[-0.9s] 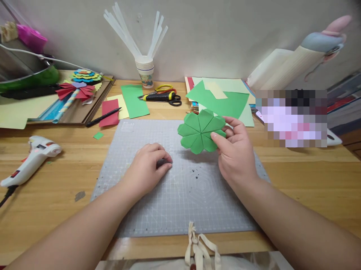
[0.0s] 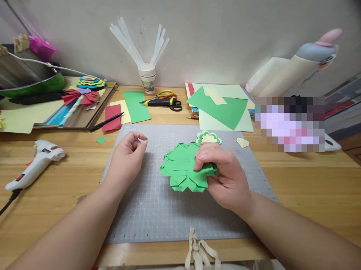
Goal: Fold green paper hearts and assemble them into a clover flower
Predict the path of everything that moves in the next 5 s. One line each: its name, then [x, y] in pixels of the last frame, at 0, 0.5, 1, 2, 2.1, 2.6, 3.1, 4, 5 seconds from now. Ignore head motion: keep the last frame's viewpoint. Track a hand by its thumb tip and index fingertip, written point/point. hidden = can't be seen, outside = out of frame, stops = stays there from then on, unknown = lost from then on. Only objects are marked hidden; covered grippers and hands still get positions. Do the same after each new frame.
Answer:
green folded paper clover: [187, 168] [184, 174] [175, 167] [176, 172] [175, 172] [177, 170] [179, 170] [170, 161] [183, 179]
left hand: [161, 142]/[160, 140] [192, 167]/[191, 156] [190, 165]/[179, 154] [195, 175]/[188, 178] [195, 174]/[188, 179] [193, 170]/[189, 171] [193, 167]/[188, 171] [183, 155]/[180, 157] [173, 146]/[163, 162]
right hand: [215, 168]/[210, 161] [214, 185]/[203, 187] [198, 162]/[197, 147] [190, 173]/[197, 175] [190, 176]/[199, 176] [193, 169]/[200, 171] [190, 177]/[189, 168] [197, 174]/[191, 159] [204, 172]/[203, 176]

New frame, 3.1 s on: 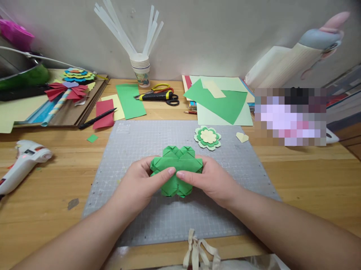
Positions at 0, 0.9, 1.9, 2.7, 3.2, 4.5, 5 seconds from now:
green folded paper clover: [177, 170] [166, 160] [181, 180] [178, 167] stops
left hand: [191, 167]/[186, 171] [180, 154]/[178, 156] [169, 145]/[158, 162] [180, 157]/[198, 161] [185, 163]/[201, 163] [175, 163]/[177, 170] [172, 161]/[173, 168]
right hand: [188, 177]/[187, 167] [196, 174]/[189, 158] [203, 171]/[202, 176] [204, 163]/[201, 163] [201, 160]/[202, 165] [195, 170]/[178, 168] [199, 166]/[181, 165]

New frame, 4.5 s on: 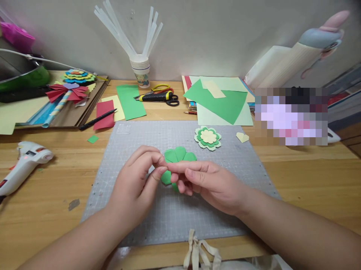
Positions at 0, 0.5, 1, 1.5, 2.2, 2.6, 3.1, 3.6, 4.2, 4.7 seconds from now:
green folded paper clover: [178, 167] [178, 167] [178, 167] [178, 167] [178, 175] [181, 167] [174, 174] [175, 171] [160, 167] [160, 167]
layered green and cream paper flower: [208, 137] [208, 137] [208, 137] [208, 137] [208, 137] [208, 137] [208, 137] [208, 137] [204, 136] [200, 146]
left hand: [175, 164]/[177, 171] [172, 161]/[173, 168] [174, 159]/[171, 172] [163, 148]/[159, 140] [178, 164]/[175, 163] [190, 170]/[184, 157] [192, 172]/[188, 174] [191, 168]/[183, 158] [148, 138]/[142, 131] unknown
right hand: [196, 170]/[179, 168] [199, 166]/[181, 165] [197, 170]/[182, 166] [210, 141]/[217, 148] [198, 163]/[194, 143] [207, 161]/[211, 140] [192, 169]/[191, 167] [192, 167]/[192, 168] [217, 134]/[221, 121] [215, 137]/[216, 116]

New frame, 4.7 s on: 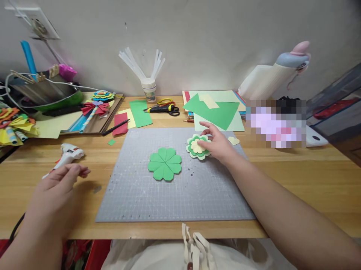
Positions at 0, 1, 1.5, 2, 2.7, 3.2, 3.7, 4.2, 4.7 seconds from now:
green folded paper clover: [165, 163] [165, 163] [165, 163] [165, 163] [166, 164] [165, 171] [171, 166] [170, 164] [170, 163]
white hot glue gun: [65, 159] [65, 159] [78, 167] [91, 175] [93, 166] stops
right hand: [210, 140]/[211, 123] [185, 203]/[186, 213] [207, 142]/[214, 139] [208, 145]/[209, 137] [191, 168]/[189, 151] [190, 161]/[190, 151] [185, 160]/[186, 162] [188, 158]/[193, 167] [187, 157]/[191, 165]

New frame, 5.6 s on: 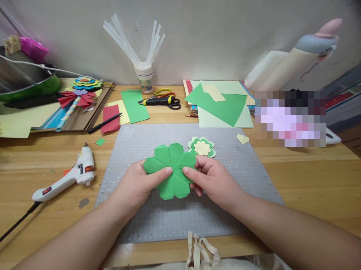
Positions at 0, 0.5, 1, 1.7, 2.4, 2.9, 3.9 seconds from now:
green folded paper clover: [171, 170] [175, 178] [178, 178] [178, 174] [179, 175] [178, 174] [179, 176]
left hand: [188, 166]/[187, 167] [195, 176]/[189, 178] [194, 175]/[191, 176] [193, 172]/[189, 169] [192, 172]/[190, 173] [190, 169]/[186, 172] [194, 174]/[190, 176]
right hand: [193, 167]/[201, 175] [204, 153]/[207, 172] [193, 168]/[201, 178] [192, 172]/[195, 173] [191, 177]/[192, 173] [190, 176]/[192, 174] [191, 177]/[194, 178]

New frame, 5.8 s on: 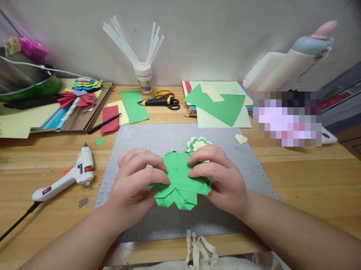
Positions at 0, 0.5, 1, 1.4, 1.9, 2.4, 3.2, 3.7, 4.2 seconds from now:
green folded paper clover: [179, 180] [178, 189] [186, 206] [185, 209] [171, 176] [170, 182] stops
layered green and cream paper flower: [199, 146] [199, 146] [199, 146] [199, 146] [199, 146] [198, 154] [198, 153] [208, 160] [208, 160]
left hand: [174, 178]/[180, 183] [177, 188]/[188, 182] [172, 192]/[189, 196] [181, 192]/[192, 189] [182, 167]/[175, 151] unknown
right hand: [205, 173]/[204, 178] [208, 183]/[200, 192] [204, 181]/[198, 183] [204, 185]/[197, 191] [214, 139]/[210, 132] [208, 154]/[210, 140] [210, 145]/[210, 135] [208, 206]/[206, 212] [205, 192]/[204, 201]

